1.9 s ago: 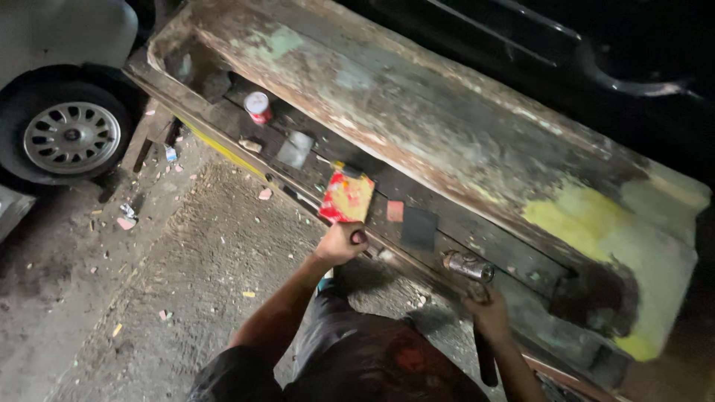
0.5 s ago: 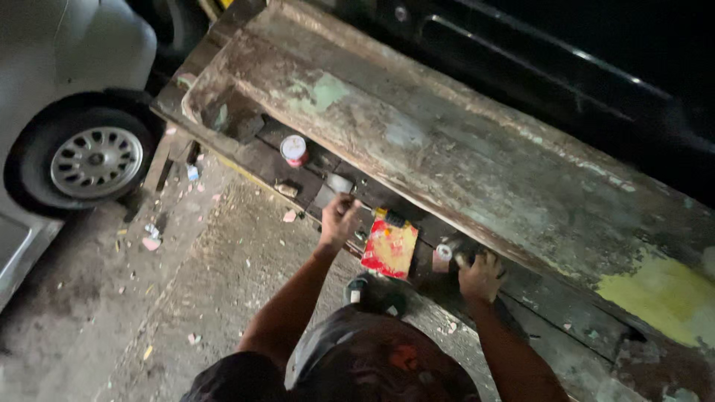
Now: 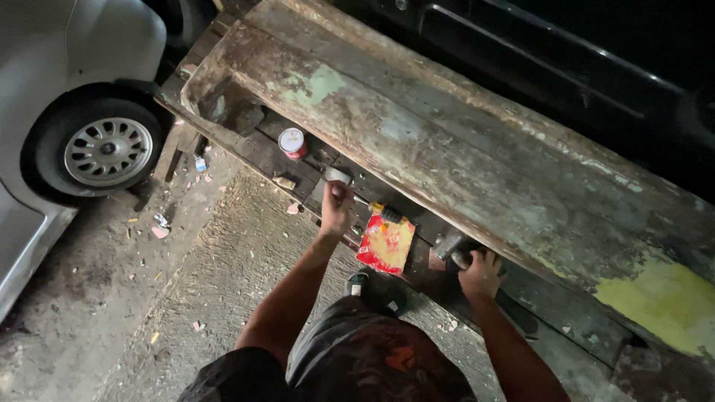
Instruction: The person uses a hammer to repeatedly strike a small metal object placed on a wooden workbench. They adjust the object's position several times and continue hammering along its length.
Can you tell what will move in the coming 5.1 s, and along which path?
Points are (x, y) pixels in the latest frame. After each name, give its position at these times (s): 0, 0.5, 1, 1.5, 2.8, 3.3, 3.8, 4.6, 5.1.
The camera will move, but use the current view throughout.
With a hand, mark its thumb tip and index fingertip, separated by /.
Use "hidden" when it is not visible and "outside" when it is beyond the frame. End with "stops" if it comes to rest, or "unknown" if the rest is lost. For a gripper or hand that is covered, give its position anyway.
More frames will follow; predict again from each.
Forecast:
long screwdriver with dark red handle: (336, 191) (360, 216) (363, 193) (342, 153) (231, 65) (223, 67) (206, 64) (212, 72) (198, 57)
left hand: (353, 189)/(347, 182) (375, 225)/(369, 214) (310, 183)/(311, 151) (230, 129)/(232, 113) (205, 84)/(201, 60) (200, 88)/(200, 59) (199, 86)/(199, 59) (196, 86)/(194, 56) (204, 94)/(197, 64)
right hand: (463, 270)/(472, 250) (390, 238)/(399, 217) (363, 198)/(368, 192) (352, 153)/(365, 142) (260, 35)/(260, 57) (255, 45)/(249, 65) (229, 52)/(228, 74) (227, 68)/(229, 85) (222, 40)/(224, 62)

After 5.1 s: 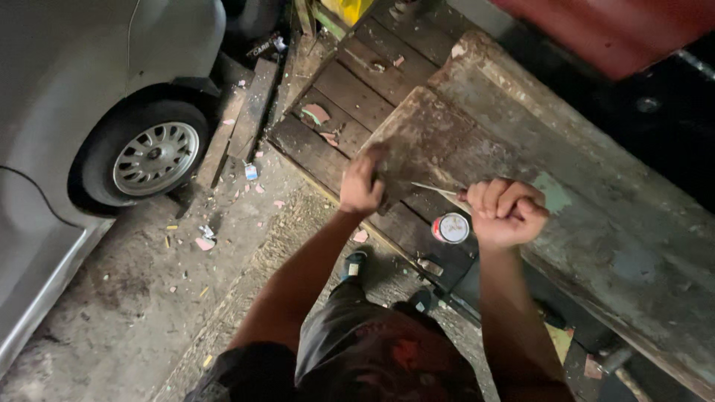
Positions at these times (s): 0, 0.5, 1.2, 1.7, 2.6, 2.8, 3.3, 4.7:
long screwdriver with dark red handle: (460, 195) (408, 148) (413, 168) (394, 132) (376, 137) (367, 135) (371, 140) (388, 156)
left hand: (379, 181)/(378, 147) (360, 182)/(346, 160) (347, 172)/(351, 161) (354, 129)/(369, 121) (355, 106)/(380, 132) (357, 105)/(382, 132) (359, 103)/(383, 129) (356, 109)/(380, 130)
right hand: (529, 202)/(505, 215) (449, 131)/(440, 153) (455, 161)/(447, 177) (426, 128)/(418, 134) (410, 158)/(390, 162) (404, 152)/(385, 158) (409, 162)/(387, 167) (429, 183)/(405, 182)

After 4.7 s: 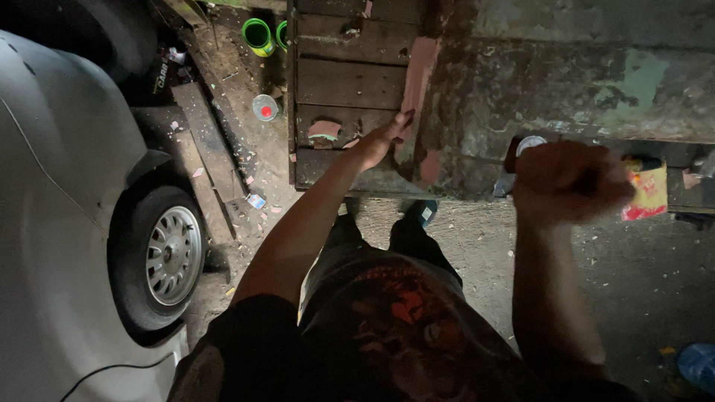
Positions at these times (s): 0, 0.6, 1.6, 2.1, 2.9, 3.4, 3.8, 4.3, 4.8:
long screwdriver with dark red handle: (514, 165) (484, 176) (536, 191) (627, 227) (659, 241) outside outside outside (691, 180)
left hand: (401, 115)/(413, 109) (399, 111)/(413, 106) (395, 106)/(409, 101) (409, 120)/(427, 107) (652, 162)/(636, 138) outside outside outside (694, 192)/(695, 186)
right hand: (616, 185)/(552, 182) (575, 181)/(524, 181) (638, 202)/(595, 208) outside/(705, 206) (710, 263)/(697, 255) outside outside outside outside

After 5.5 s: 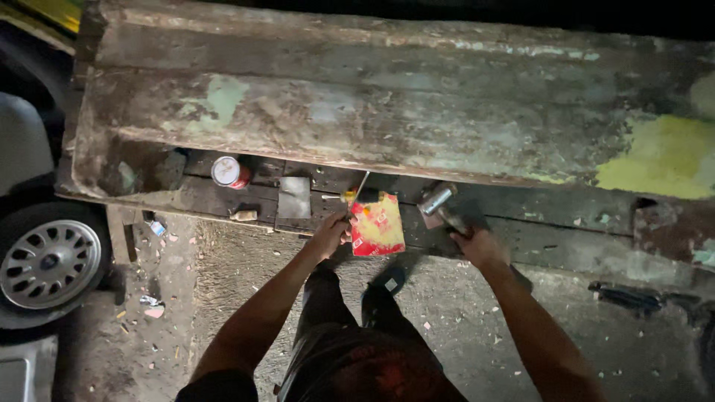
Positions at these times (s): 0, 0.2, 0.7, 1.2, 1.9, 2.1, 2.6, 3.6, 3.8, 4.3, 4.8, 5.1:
hammer with metal head and black grip: (456, 222) (452, 236) (422, 254) (306, 243) (178, 194) (152, 164) (135, 147) (36, 172) (55, 177) (76, 174) (51, 158) (54, 155)
long screwdriver with dark red handle: (351, 205) (337, 213) (268, 246) (119, 277) (29, 253) (12, 225) outside outside outside outside outside outside
left hand: (353, 219)/(361, 218) (341, 223)/(348, 219) (269, 263)/(269, 247) (116, 298)/(127, 274) (31, 277)/(25, 244) (14, 242)/(18, 233) outside outside outside outside outside outside
right hand: (452, 235)/(468, 235) (448, 250)/(461, 242) (409, 268)/(415, 269) (298, 267)/(303, 262) (171, 219)/(169, 215) (145, 189)/(142, 184) (124, 169)/(126, 165) (21, 197)/(25, 193) (40, 200)/(42, 196) (62, 199)/(62, 195) (39, 184)/(36, 175) (39, 173)/(41, 169)

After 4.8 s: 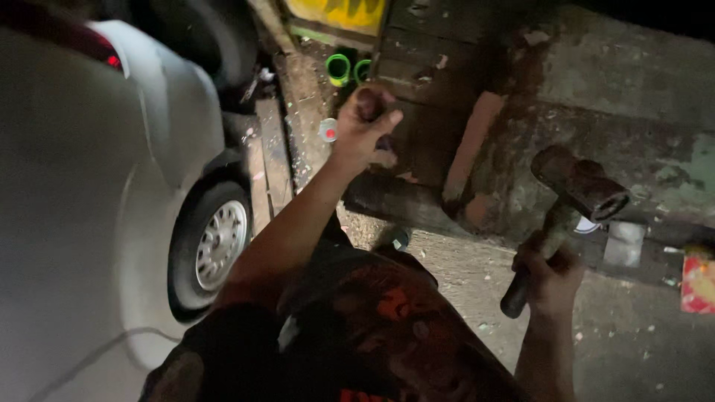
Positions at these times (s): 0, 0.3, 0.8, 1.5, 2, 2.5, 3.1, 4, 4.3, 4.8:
hammer with metal head and black grip: (555, 227) (547, 220) (535, 189) (566, 180) (581, 146) (665, 111) (649, 119) (612, 140) (647, 152) (644, 143)
long screwdriver with dark red handle: (378, 121) (443, 48) (513, 10) (528, 8) (556, 30) (575, 61) (585, 66) (556, 102) (581, 58) (582, 74)
left hand: (395, 111)/(391, 99) (439, 10)/(449, 50) outside outside (560, 52)/(552, 44) (572, 84)/(575, 66) (581, 85)/(582, 71) (550, 113)/(563, 105) (573, 81)/(567, 52) (571, 96)/(567, 77)
right hand: (526, 251)/(532, 243) (512, 235)/(516, 231) (494, 196)/(500, 194) (525, 190)/(526, 188) (535, 152)/(552, 157) (600, 116)/(635, 124) (602, 126)/(644, 122) (587, 153)/(634, 144) (597, 163)/(666, 159) (599, 152)/(667, 148)

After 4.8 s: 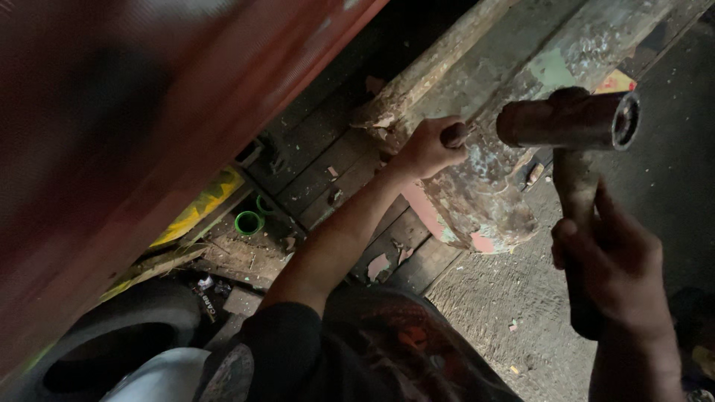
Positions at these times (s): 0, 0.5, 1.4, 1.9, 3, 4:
hammer with metal head and black grip: (575, 192) (543, 185) (586, 176) (532, 198) (571, 224) (564, 237)
long screwdriver with dark red handle: (454, 136) (436, 153) (459, 139) (440, 159) (410, 149) (373, 173)
left hand: (464, 153)/(449, 147) (451, 158)/(437, 153) (472, 156)/(461, 150) (457, 151)/(452, 145) (428, 154)/(417, 158) (391, 166)/(387, 170)
right hand: (566, 227)/(586, 178) (538, 209)/(549, 169) (574, 218)/(593, 170) (523, 224)/(542, 182) (557, 252)/(579, 210) (549, 272)/(571, 233)

